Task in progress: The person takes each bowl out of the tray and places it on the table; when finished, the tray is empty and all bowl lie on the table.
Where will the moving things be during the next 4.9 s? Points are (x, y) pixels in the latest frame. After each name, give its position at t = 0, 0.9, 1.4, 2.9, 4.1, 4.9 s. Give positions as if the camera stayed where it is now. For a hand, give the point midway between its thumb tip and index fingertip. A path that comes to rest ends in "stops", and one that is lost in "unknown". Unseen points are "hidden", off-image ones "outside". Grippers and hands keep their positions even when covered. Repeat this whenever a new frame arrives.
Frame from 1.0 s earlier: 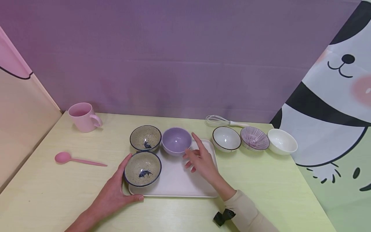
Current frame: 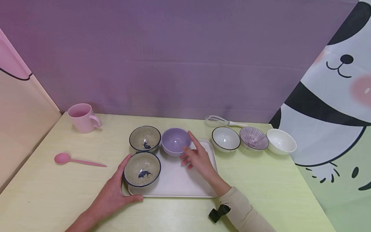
plain purple bowl: (176, 142) (177, 143) (182, 144) (225, 163) (256, 165) (278, 166)
right hand: (193, 139) (195, 140) (201, 142) (242, 159) (273, 163) (296, 165)

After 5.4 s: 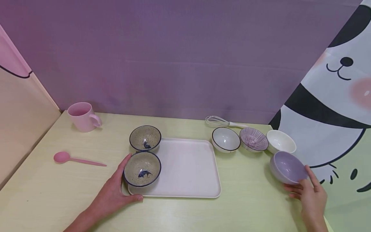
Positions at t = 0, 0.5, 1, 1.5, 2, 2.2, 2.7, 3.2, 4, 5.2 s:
plain purple bowl: (289, 168) (294, 170) stops
right hand: (307, 170) (312, 171) (314, 173) (314, 172) (315, 172) (316, 172) (315, 172) (300, 168) (258, 158) (203, 163)

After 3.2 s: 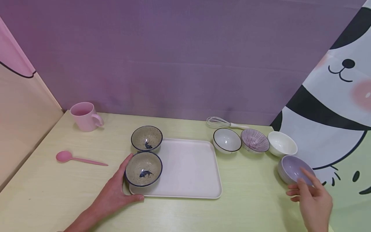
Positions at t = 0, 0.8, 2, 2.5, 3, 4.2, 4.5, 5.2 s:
beige bowl with blue fish: (144, 170) (144, 170) (144, 170) (144, 170) (144, 170) (144, 171) (150, 171) (176, 166)
right hand: (301, 170) (259, 159) (203, 164) (187, 163) (172, 163) (167, 161) (173, 161) (197, 158)

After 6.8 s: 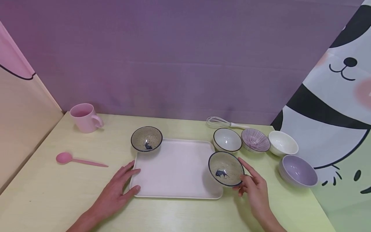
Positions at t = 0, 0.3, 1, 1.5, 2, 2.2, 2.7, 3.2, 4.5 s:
beige bowl with blue fish: (226, 169) (234, 170) (248, 172) (258, 173) (263, 172) (265, 171) stops
right hand: (245, 164) (253, 166) (266, 169) (276, 171) (280, 171) (282, 171) stops

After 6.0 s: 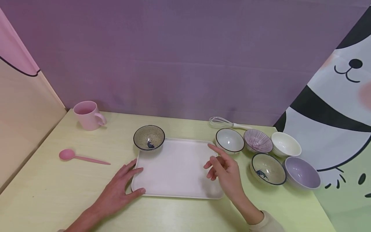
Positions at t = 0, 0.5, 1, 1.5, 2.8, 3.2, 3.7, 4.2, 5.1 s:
beige bowl with blue fish: (149, 139) (149, 139) (149, 139) (149, 139) (149, 139) (149, 139) (152, 138) (161, 140) (189, 153)
right hand: (215, 150) (197, 147) (188, 143) (175, 140) (167, 135) (167, 135) (170, 136) (181, 139) (208, 151)

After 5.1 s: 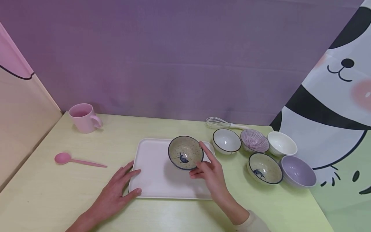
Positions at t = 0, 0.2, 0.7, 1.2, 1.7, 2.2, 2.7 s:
beige bowl with blue fish: (185, 153) (191, 155) (208, 160) (222, 166) (232, 169) (235, 172) (235, 171)
right hand: (205, 151) (211, 153) (227, 158) (239, 164) (248, 168) (253, 171) (253, 169)

